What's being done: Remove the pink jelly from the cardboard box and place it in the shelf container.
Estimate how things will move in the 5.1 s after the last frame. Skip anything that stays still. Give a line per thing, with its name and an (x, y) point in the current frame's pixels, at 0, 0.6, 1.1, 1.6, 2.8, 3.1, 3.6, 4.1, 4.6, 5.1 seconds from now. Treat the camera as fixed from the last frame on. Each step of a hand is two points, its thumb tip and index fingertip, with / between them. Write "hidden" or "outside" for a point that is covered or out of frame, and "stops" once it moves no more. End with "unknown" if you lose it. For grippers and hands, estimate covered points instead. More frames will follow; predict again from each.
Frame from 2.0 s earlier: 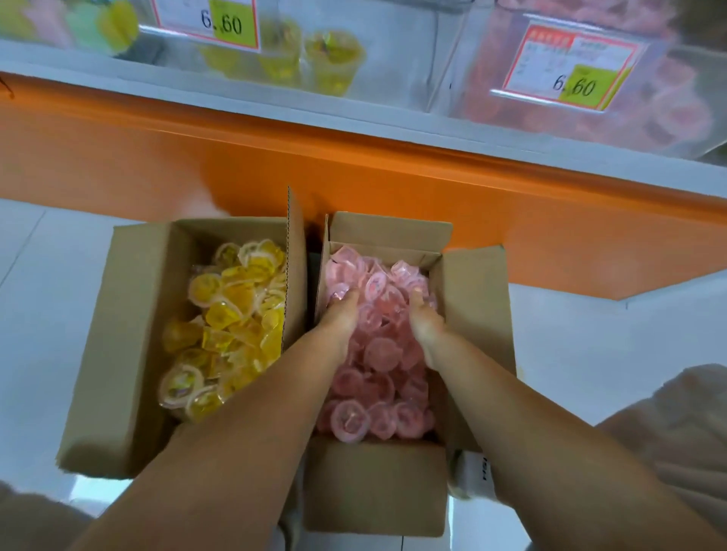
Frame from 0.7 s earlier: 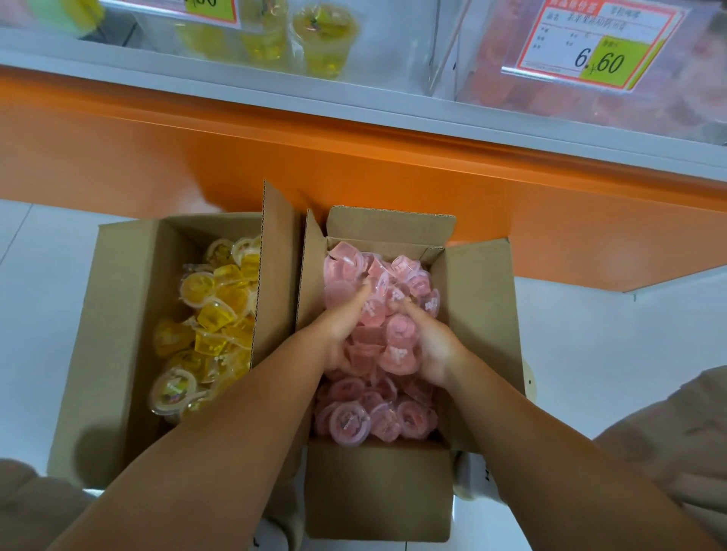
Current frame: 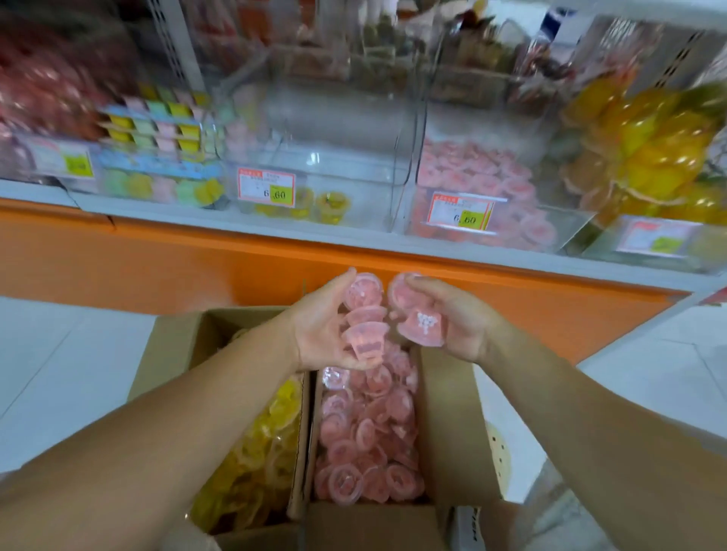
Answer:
handful of pink jelly cups: (365, 320) (373, 274) (369, 239) (376, 226) (409, 217) (400, 214) (388, 218) (393, 215) (397, 202) (360, 189)
pink jelly cup: (421, 324) (425, 287) (496, 154) (511, 178) hidden hidden hidden hidden hidden hidden
pink jelly cup: hidden hidden hidden hidden (444, 196) (544, 159) hidden hidden hidden hidden
pink jelly cup: hidden hidden hidden hidden hidden hidden hidden (398, 185) (418, 151) (454, 156)
left hand: (357, 267)/(378, 298) (384, 216)/(400, 248) (379, 203)/(396, 220) (387, 188)/(402, 202) (441, 175)/(419, 172) (426, 173)/(413, 173) (412, 188)/(404, 183) (392, 159)/(408, 190) (420, 140)/(399, 111) (360, 142)/(367, 134)
right hand: (403, 281)/(397, 285) (388, 265)/(379, 217) (519, 109)/(480, 132) (506, 162)/(521, 181) (437, 175)/(440, 191) (551, 144)/(557, 138) (553, 184)/(547, 187) (538, 167)/(533, 179) (441, 134)/(441, 139) (446, 174)/(443, 172)

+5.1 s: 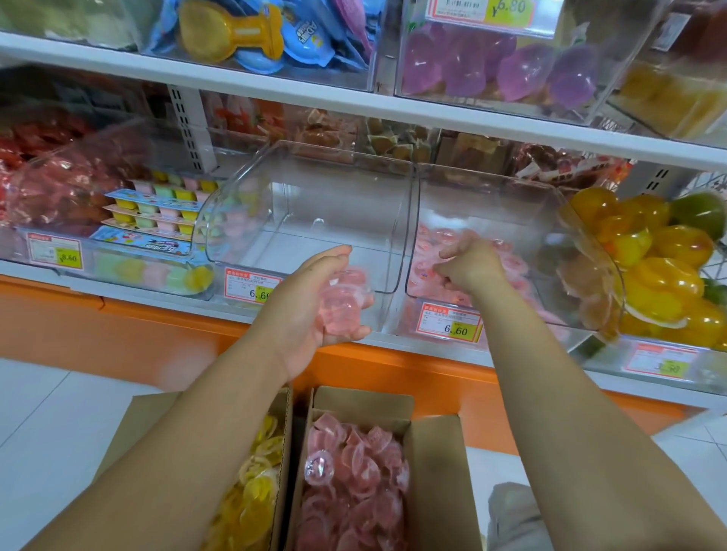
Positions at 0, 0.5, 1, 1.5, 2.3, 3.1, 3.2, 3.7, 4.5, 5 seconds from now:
handful of pink jelly cups: (344, 302) (361, 301) (369, 298) (349, 288) (403, 287) hidden hidden hidden hidden hidden
pink jelly cup: hidden hidden (451, 229) (481, 272) hidden hidden hidden hidden hidden hidden
left hand: (346, 257)/(355, 245) (366, 266)/(371, 237) (375, 247)/(370, 221) (353, 272)/(362, 254) (432, 314)/(404, 220) (368, 283)/(379, 265) (373, 287)/(384, 272) (386, 324)/(397, 316) (347, 500)/(339, 515) (340, 499)/(337, 538)
right hand: (441, 269)/(437, 267) (435, 229)/(438, 248) (460, 223)/(464, 232) (471, 265)/(480, 278) (409, 269)/(415, 284) (504, 282)/(510, 282) (509, 280)/(510, 280) (521, 270)/(524, 277) (374, 532)/(376, 541) (362, 519)/outside

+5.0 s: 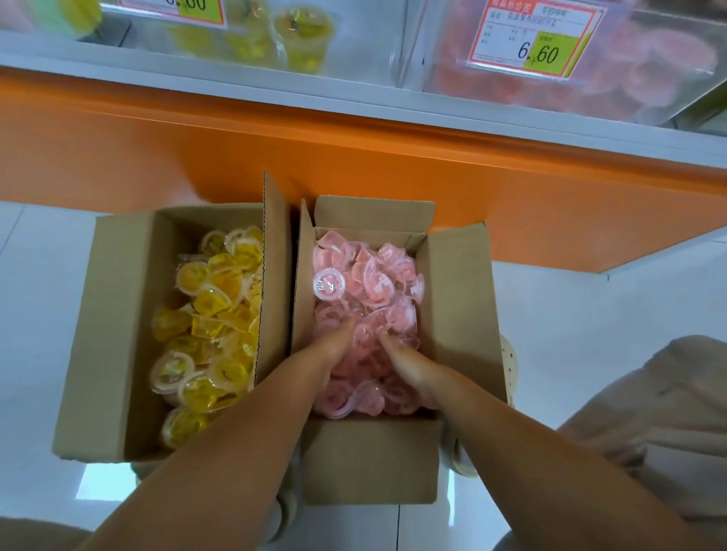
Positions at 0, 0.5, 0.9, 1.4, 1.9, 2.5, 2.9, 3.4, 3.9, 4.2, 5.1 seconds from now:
handful of pink jelly cups: (366, 352) (361, 368) (368, 348) (375, 286) (416, 132) (365, 13) (364, 6) (356, 26) (371, 21) (378, 23) outside
pair of pink jelly cups: hidden hidden hidden (417, 297) (525, 159) (542, 70) (544, 63) outside outside outside outside
left hand: (354, 309)/(353, 341) (359, 310)/(370, 347) (368, 295)/(375, 320) (389, 259)/(401, 250) (457, 73)/(481, 50) outside outside outside outside outside outside
right hand: (377, 325)/(364, 353) (372, 326)/(356, 352) (377, 310)/(359, 320) (396, 252)/(386, 251) (506, 37)/(453, 94) outside/(471, 21) outside/(472, 0) outside outside outside outside

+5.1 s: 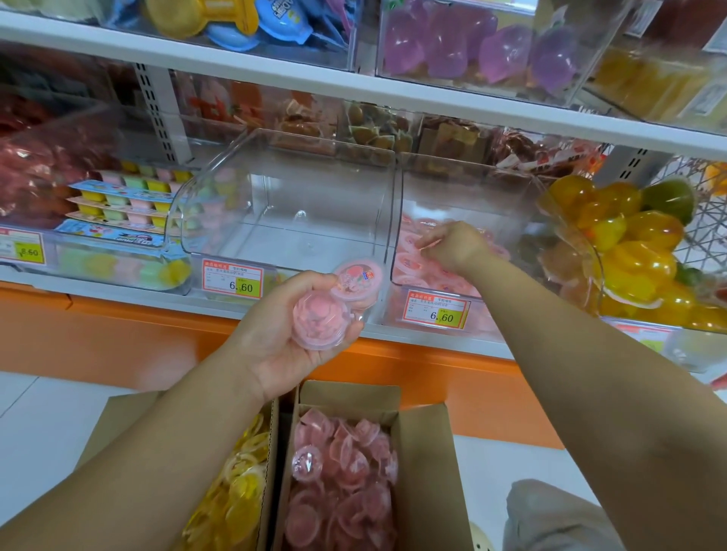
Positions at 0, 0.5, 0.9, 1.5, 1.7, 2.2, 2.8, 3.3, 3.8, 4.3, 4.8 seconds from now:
handful of pink jelly cups: (332, 308) (356, 303) (339, 294) (334, 294) (344, 289) (346, 288) (344, 281) (368, 278) (429, 233) hidden hidden
pink jelly cup: hidden (384, 277) (454, 228) hidden hidden hidden hidden hidden hidden hidden hidden
pink jelly cup: hidden hidden hidden hidden hidden (374, 285) (476, 246) hidden hidden hidden hidden
left hand: (345, 284)/(363, 287) (368, 277)/(372, 277) (352, 249)/(353, 261) (346, 249)/(351, 261) (347, 243)/(356, 256) (351, 256)/(372, 266) (347, 245)/(354, 264) (374, 269)/(366, 255) (377, 247)/(377, 237) (359, 270)/(371, 263) (356, 325)/(366, 322)
right hand: (421, 248)/(414, 247) (402, 232)/(400, 258) (470, 222)/(474, 223) (464, 232)/(466, 248) (430, 217)/(426, 226) (355, 297)/(358, 262) (468, 240)/(484, 246) (476, 229)/(476, 239) (455, 219)/(450, 223) (523, 238)/(526, 234) (518, 224)/(502, 210)

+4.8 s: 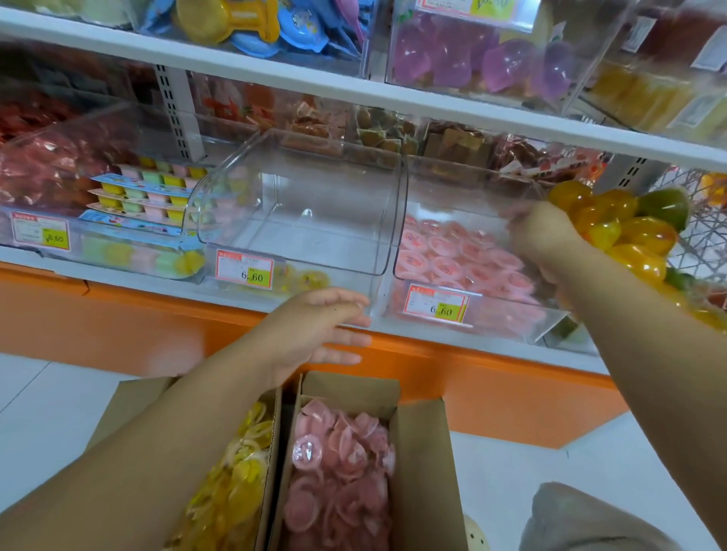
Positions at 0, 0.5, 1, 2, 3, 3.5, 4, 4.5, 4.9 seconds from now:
handful of pink jelly cups: hidden hidden hidden (330, 511) (339, 519) (342, 483) (347, 432) (354, 344) (318, 301)
pair of pink jelly cups: hidden hidden hidden hidden hidden hidden hidden (396, 332) (384, 307)
pink jelly cup: hidden hidden hidden hidden hidden hidden (371, 450) (381, 368) (364, 392)
left hand: (359, 312)/(369, 310) (354, 489)/(351, 506) (322, 484)/(314, 501) (316, 463)/(330, 496) (332, 469)/(344, 491) (348, 441)/(346, 451) (350, 392)/(356, 398) (349, 291)/(372, 317) (323, 250)/(350, 278)
right hand: (516, 223)/(501, 210) (370, 492)/(366, 496) (373, 485)/(373, 472) (338, 457)/(333, 473) (349, 480)/(333, 496) (350, 444)/(338, 452) (363, 389)/(355, 389) (371, 307)/(368, 288) (363, 280)/(359, 282)

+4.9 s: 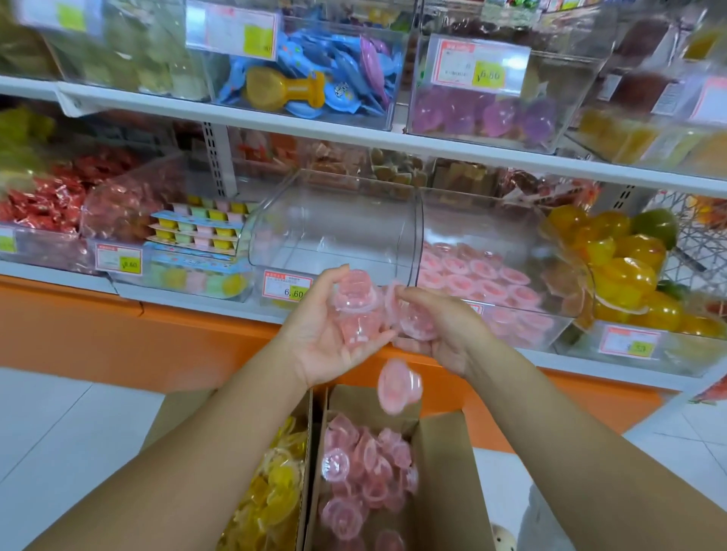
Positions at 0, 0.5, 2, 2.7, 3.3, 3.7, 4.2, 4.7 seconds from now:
handful of pink jelly cups: (357, 309) (354, 298) (370, 236) (376, 243) (372, 245) (379, 246) (382, 247) (392, 252)
pair of pink jelly cups: (411, 315) (414, 302) (434, 238) stops
pink jelly cup: (398, 386) (400, 507) hidden hidden hidden hidden hidden hidden
left hand: (362, 267)/(382, 290) (356, 259)/(376, 281) (367, 202)/(388, 226) (373, 209)/(394, 232) (371, 209)/(391, 233) (377, 211)/(399, 234) (382, 212)/(404, 236) (392, 219)/(414, 240)
right hand: (392, 292)/(389, 294) (400, 281)/(419, 290) (429, 238)/(440, 244) (444, 231)/(442, 235) (449, 248)/(424, 239) (442, 239)/(431, 230) (427, 237)/(417, 228) (451, 235)/(433, 224)

